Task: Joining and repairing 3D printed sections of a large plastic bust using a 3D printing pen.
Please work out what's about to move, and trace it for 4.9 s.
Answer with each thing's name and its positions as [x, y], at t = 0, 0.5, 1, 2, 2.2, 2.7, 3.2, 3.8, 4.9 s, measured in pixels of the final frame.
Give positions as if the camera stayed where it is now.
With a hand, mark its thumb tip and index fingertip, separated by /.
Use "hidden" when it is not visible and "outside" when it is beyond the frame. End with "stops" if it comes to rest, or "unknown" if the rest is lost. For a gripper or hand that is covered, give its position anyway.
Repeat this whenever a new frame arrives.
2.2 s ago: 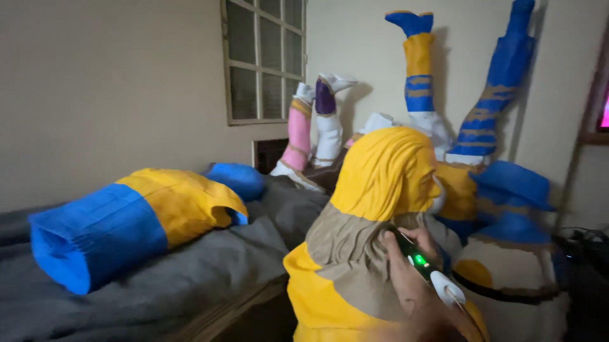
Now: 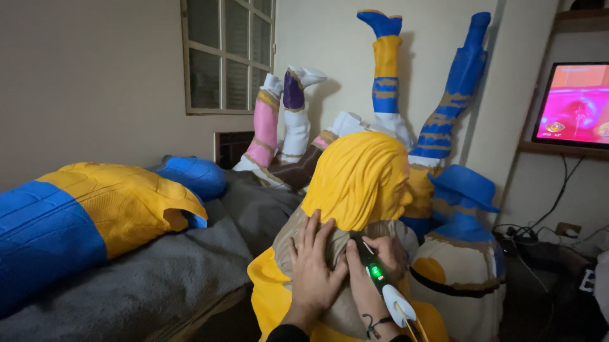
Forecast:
black and white 3D printing pen: hidden hidden [378, 279] [382, 276] [382, 275] [382, 275] [379, 276] [388, 276] [406, 273]
left hand: [345, 257]/[330, 221] [349, 257]/[335, 225] [347, 259]/[342, 230] [343, 261]/[344, 231] [342, 260]/[340, 231] [342, 259]/[340, 230] [343, 258]/[339, 228] [341, 261]/[345, 228] [342, 259]/[345, 227]

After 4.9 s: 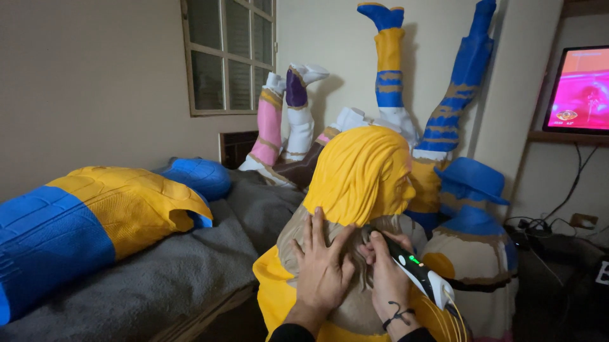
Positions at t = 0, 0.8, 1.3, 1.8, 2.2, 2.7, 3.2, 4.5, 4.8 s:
black and white 3D printing pen: [415, 269] [412, 270] [413, 269] [412, 272] [407, 269] [409, 269] [397, 284] [499, 302] [504, 315]
large yellow and grey long-haired bust: [349, 236] [349, 236] [349, 235] [344, 233] [347, 233] [347, 234] [341, 230] [363, 249] [361, 254]
left hand: [349, 257]/[351, 224] [350, 258]/[352, 224] [359, 248]/[355, 215] [359, 227]/[328, 199] [355, 225]/[314, 187] [350, 222]/[309, 187] [293, 230]/[277, 224] [328, 293]/[292, 268] [340, 300]/[306, 256]
right hand: [376, 234]/[379, 236] [378, 233]/[385, 235] [380, 233]/[384, 235] [378, 231]/[383, 236] [374, 231]/[378, 233] [374, 233]/[379, 235] [365, 245]/[374, 249] [451, 270]/[464, 272] [465, 273]/[478, 276]

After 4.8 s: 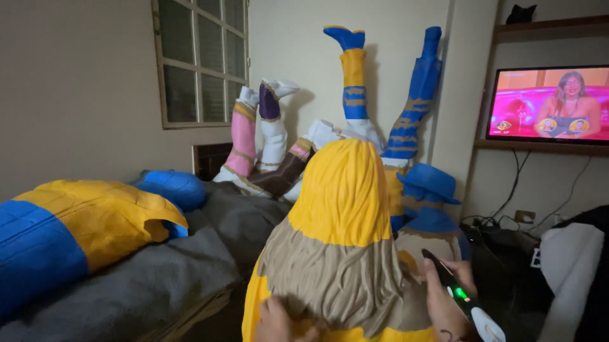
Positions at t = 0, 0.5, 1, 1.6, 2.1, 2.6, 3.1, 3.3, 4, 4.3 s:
black and white 3D printing pen: [461, 295] [451, 284] [450, 270] [449, 267] [444, 263] [438, 258] [433, 256] [437, 257] [447, 259] [446, 256]
large yellow and grey long-haired bust: [338, 251] [342, 246] [349, 261] stops
left hand: [320, 294]/[287, 256] [361, 219]/[316, 157] [359, 227]/[314, 162] stops
right hand: [428, 262]/[439, 264] [408, 245]/[413, 255] [403, 244]/[409, 246] [402, 243]/[409, 244] [396, 242]/[405, 247] [389, 240]/[397, 246] [387, 240]/[395, 246] [390, 241]/[396, 246] [400, 240]/[405, 243] [401, 238]/[405, 242]

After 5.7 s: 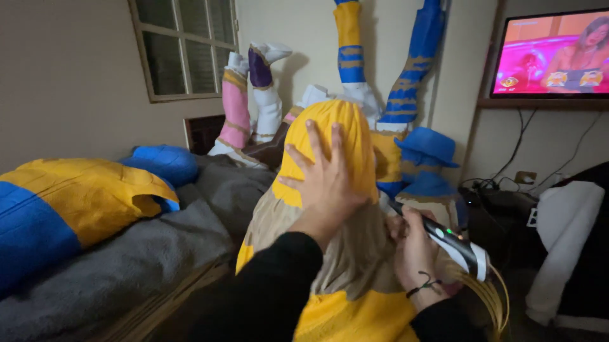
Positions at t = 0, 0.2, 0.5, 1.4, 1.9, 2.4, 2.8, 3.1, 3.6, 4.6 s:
black and white 3D printing pen: [444, 237] [452, 242] [455, 240] [436, 223] [428, 217] [429, 221] [427, 222] [422, 221] stops
left hand: [370, 196]/[336, 125] [374, 188]/[339, 127] [373, 190]/[341, 127] [363, 228]/[333, 153] [360, 229]/[330, 153] [360, 227]/[332, 152] stops
right hand: [408, 209]/[409, 215] [422, 211]/[425, 217] [421, 207]/[423, 214] [386, 203]/[392, 206] [380, 201]/[386, 204] [381, 203]/[387, 206] [380, 204]/[384, 206] [374, 203]/[379, 206] stops

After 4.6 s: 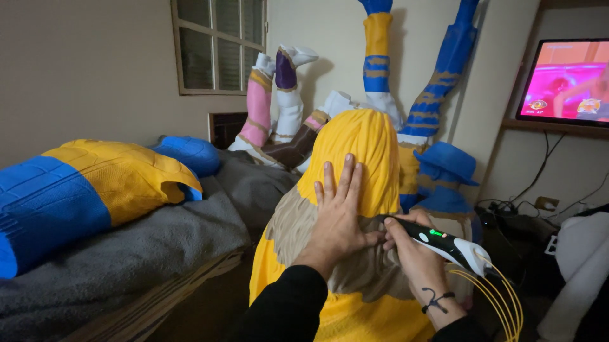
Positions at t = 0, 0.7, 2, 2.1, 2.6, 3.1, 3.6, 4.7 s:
black and white 3D printing pen: [439, 241] [440, 242] [440, 240] [441, 240] [444, 241] [445, 250] [440, 259] hidden
large yellow and grey long-haired bust: [347, 228] [346, 229] [346, 228] [346, 228] [345, 227] [342, 222] [344, 215] [335, 202]
left hand: [381, 236]/[356, 164] [381, 239]/[357, 164] [378, 238]/[356, 165] [379, 238]/[356, 165] [377, 236]/[355, 166] [380, 214]/[326, 161] [381, 217]/[329, 160] [357, 219]/[316, 180]

